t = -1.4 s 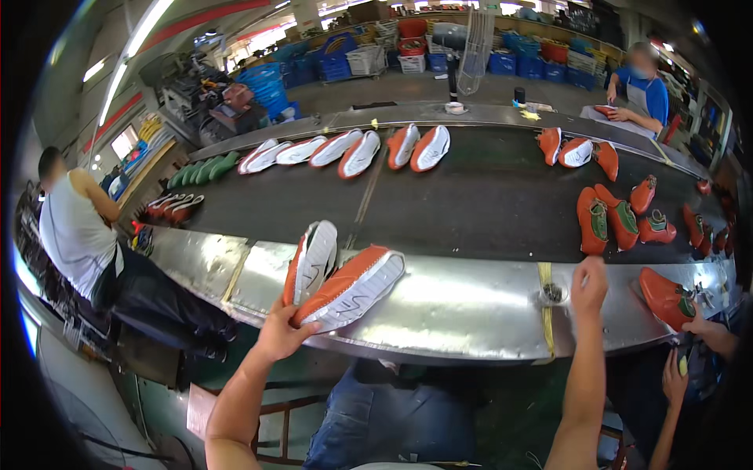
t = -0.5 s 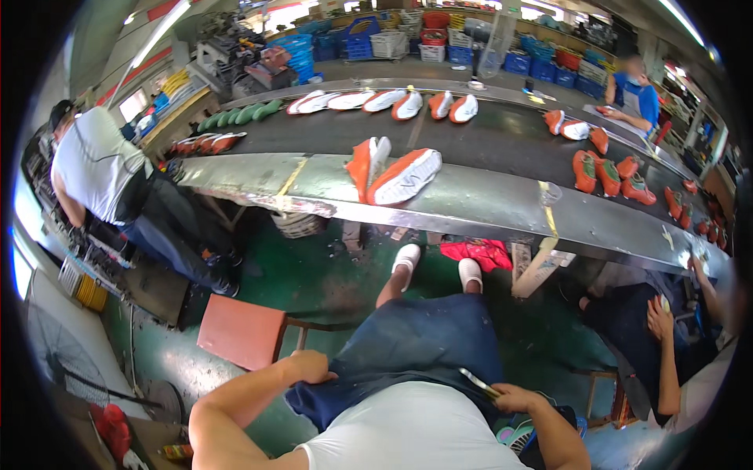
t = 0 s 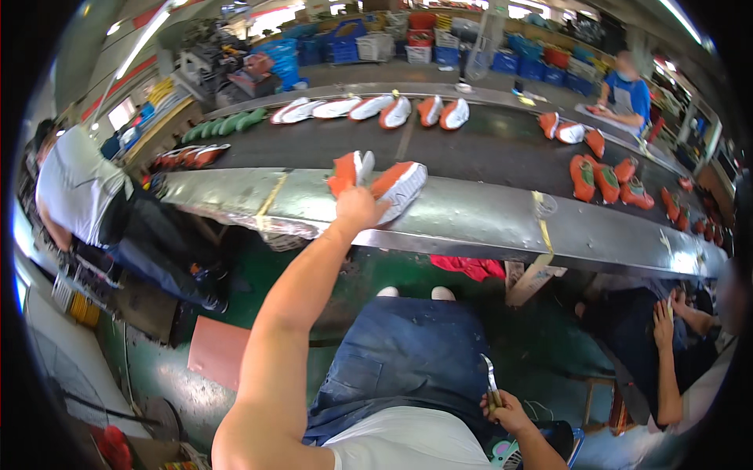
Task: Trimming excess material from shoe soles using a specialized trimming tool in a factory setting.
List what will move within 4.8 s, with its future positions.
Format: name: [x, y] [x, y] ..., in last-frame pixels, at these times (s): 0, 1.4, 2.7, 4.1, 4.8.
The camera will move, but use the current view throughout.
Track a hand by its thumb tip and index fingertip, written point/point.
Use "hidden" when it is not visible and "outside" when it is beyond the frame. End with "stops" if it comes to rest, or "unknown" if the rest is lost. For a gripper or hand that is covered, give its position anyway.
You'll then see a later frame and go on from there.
orange shoe with white insole: [398, 190] [420, 363] [358, 337] [374, 337] [432, 351]
metal lasting pliers: [492, 385] [477, 320] [383, 328] [402, 335] [467, 361]
left hand: [388, 214]/[365, 187] [454, 341]/[455, 320] [354, 313]/[357, 297] [359, 354]/[360, 335] [417, 372]/[421, 345]
right hand: [490, 413]/[484, 397] [460, 349]/[468, 335] [390, 342]/[394, 342] [390, 348]/[400, 347] [468, 380]/[472, 370]

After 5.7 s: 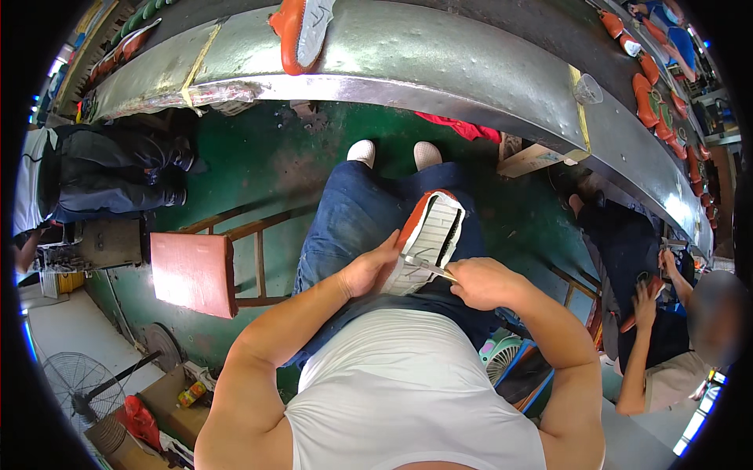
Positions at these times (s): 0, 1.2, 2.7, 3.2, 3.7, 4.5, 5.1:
metal lasting pliers: [431, 268] [454, 239] [460, 269] [440, 246] [442, 245] [469, 245] [426, 271]
left hand: [402, 247]/[406, 232] [417, 258]/[432, 232] [415, 249]/[410, 228] [406, 224]/[422, 223] [422, 227]/[420, 211] [430, 230]/[425, 221] [430, 229]/[425, 223]
right hand: [456, 289]/[456, 279] [457, 254]/[465, 252] [468, 294]/[469, 270] [456, 270]/[464, 264] [441, 272]/[442, 271] [472, 270]/[476, 276] [441, 282]/[446, 277]

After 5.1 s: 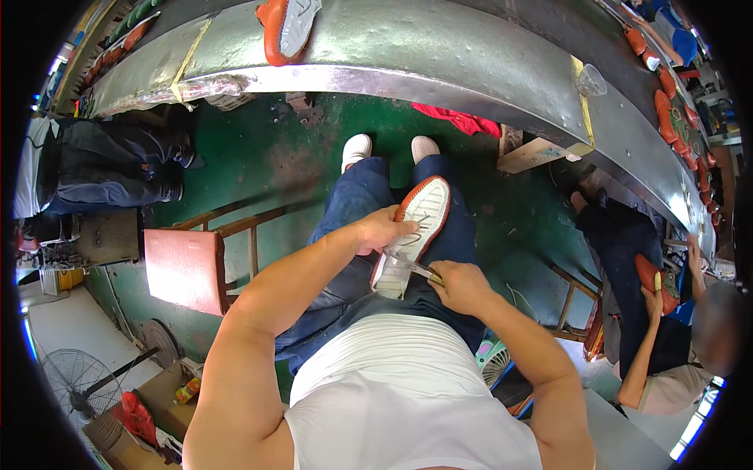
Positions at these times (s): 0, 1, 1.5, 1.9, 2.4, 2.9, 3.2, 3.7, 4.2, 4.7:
orange shoe with white insole: [412, 235] [417, 240] [414, 224] outside outside outside stops
orange shoe with white insole: [287, 28] [287, 28] [287, 28] [287, 28] [287, 28] [285, 27] [297, 85] [344, 243] [348, 238] [351, 230]
metal lasting pliers: [418, 270] [435, 263] [471, 255] [461, 251] [462, 248] [464, 244] [463, 252] [395, 248] [379, 233] [383, 216]
left hand: [421, 226]/[417, 219] [400, 284]/[391, 234] [382, 262]/[384, 217] outside outside outside [278, 44]/[285, 22] [341, 210]/[342, 174] [342, 202]/[344, 172] [346, 193]/[347, 169]
right hand: [433, 282]/[439, 276] [440, 283]/[453, 284] [470, 263]/[461, 272] [463, 258]/[453, 268] [467, 256]/[452, 266] [469, 251]/[453, 261] [464, 259]/[454, 267] [399, 284]/[396, 271] [383, 255]/[373, 257] [389, 234]/[391, 222]

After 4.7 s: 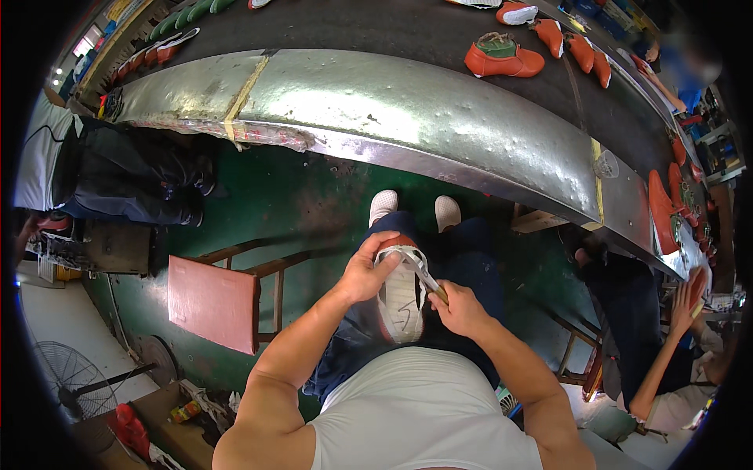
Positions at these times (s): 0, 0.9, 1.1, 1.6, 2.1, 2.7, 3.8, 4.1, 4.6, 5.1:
orange shoe with white insole: [400, 290] [402, 289] [402, 289] [435, 297] [458, 302] [458, 294] [455, 293] [476, 287] [450, 295] [457, 301]
metal lasting pliers: [427, 280] [434, 258] [435, 264] [462, 310] [464, 320] [468, 300] [460, 308] [499, 314] [492, 313] [482, 307]
left hand: [398, 258]/[398, 236] [397, 261]/[395, 239] [385, 291]/[383, 277] [413, 309]/[429, 283] [432, 322]/[439, 285] [436, 289]/[438, 273] [432, 315]/[430, 282] [434, 308]/[453, 260] [452, 291]/[448, 260] [451, 291]/[443, 290]
right hand: [432, 295]/[433, 285] [434, 287]/[445, 282] [416, 295]/[436, 284] [450, 315]/[457, 298] [476, 337]/[480, 318] [477, 320]/[482, 304] [467, 322]/[473, 321] [497, 328]/[485, 331] [490, 336]/[492, 327] [484, 324]/[488, 328]

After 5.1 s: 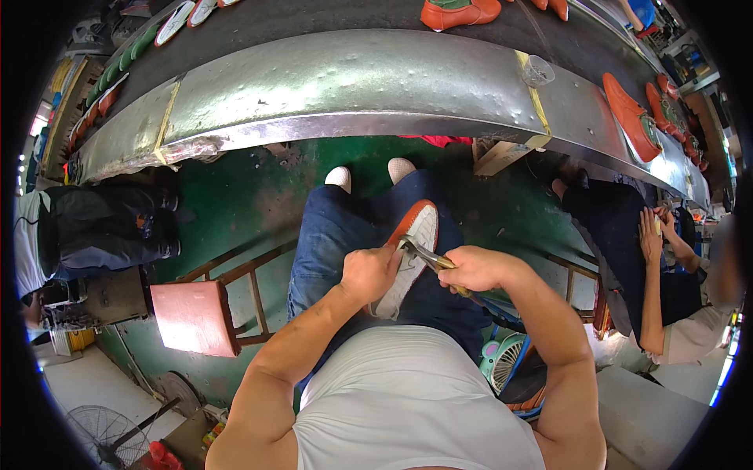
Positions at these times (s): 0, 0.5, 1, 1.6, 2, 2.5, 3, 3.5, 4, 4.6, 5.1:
orange shoe with white insole: [404, 258] [393, 256] [398, 264] [401, 263] [402, 262] [395, 260] [402, 261] [402, 265] [405, 265] [395, 265] [418, 27]
metal lasting pliers: [433, 260] [412, 269] [431, 276] [432, 238] [429, 288] [412, 277] [422, 290] [426, 307] [419, 319] [427, 257] [585, 97]
left hand: [396, 250]/[390, 250] [394, 236]/[396, 221] [407, 237]/[405, 227] [415, 245]/[404, 234] [417, 245]/[406, 233] [409, 239]/[400, 233] [411, 264]/[399, 229] [403, 273]/[387, 235] [399, 290]/[377, 249] [385, 294]/[372, 253] [397, 50]/[383, 28]
right hand: [439, 277]/[448, 282] [408, 289]/[413, 290] [434, 287]/[423, 291] [436, 248]/[445, 259] [447, 306]/[443, 280] [437, 286]/[437, 276] [443, 300]/[440, 283] [433, 326]/[439, 325] [443, 327]/[445, 321] [437, 273]/[443, 280] [582, 118]/[594, 114]

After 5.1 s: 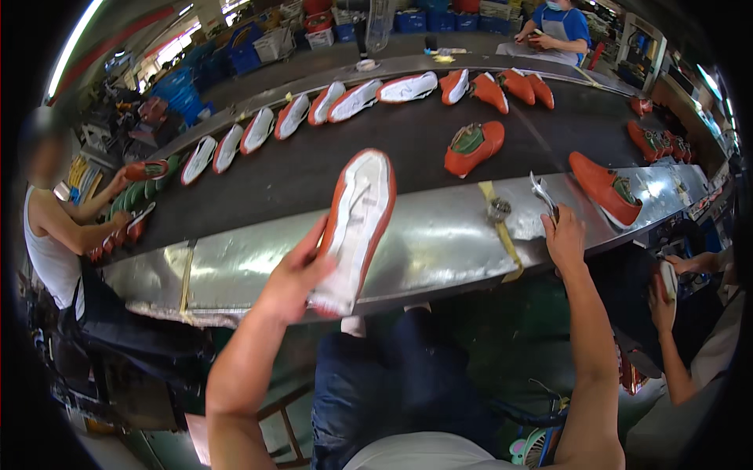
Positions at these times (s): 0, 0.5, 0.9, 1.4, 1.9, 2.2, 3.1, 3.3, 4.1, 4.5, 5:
orange shoe with white insole: [354, 231] [435, 128] [443, 131] stops
metal lasting pliers: [545, 200] [539, 213] [544, 216] [549, 230] [545, 222] [537, 216] [443, 399] [447, 391] [405, 333] [407, 411] [391, 394]
orange shoe with white insole: [407, 88] [407, 88] [407, 88] [413, 90] [384, 109] [349, 159] [269, 268] [285, 312] [393, 413] [379, 410] [371, 410]
orange shoe with white insole: [355, 101] [355, 101] [355, 101] [355, 101] [361, 101] [324, 148] [232, 257] stops
left hand: [342, 258]/[334, 221] [417, 161]/[427, 152] [347, 119]/[340, 110] [405, 97]/[386, 97] [365, 121]/[347, 123] [322, 175]/[307, 177] [292, 234]/[279, 212] [303, 271]/[301, 247] [388, 390]/[388, 366] [367, 387]/[367, 364] [358, 387]/[355, 367]
right hand: [546, 223]/[559, 212] [543, 228]/[557, 217] [547, 233]/[560, 219] [549, 246]/[562, 230] [544, 238]/[559, 224] [540, 232]/[554, 220] [438, 411]/[439, 410] [426, 420]/[440, 404] [401, 361]/[404, 354] [405, 425]/[401, 422] [396, 407]/[404, 402]

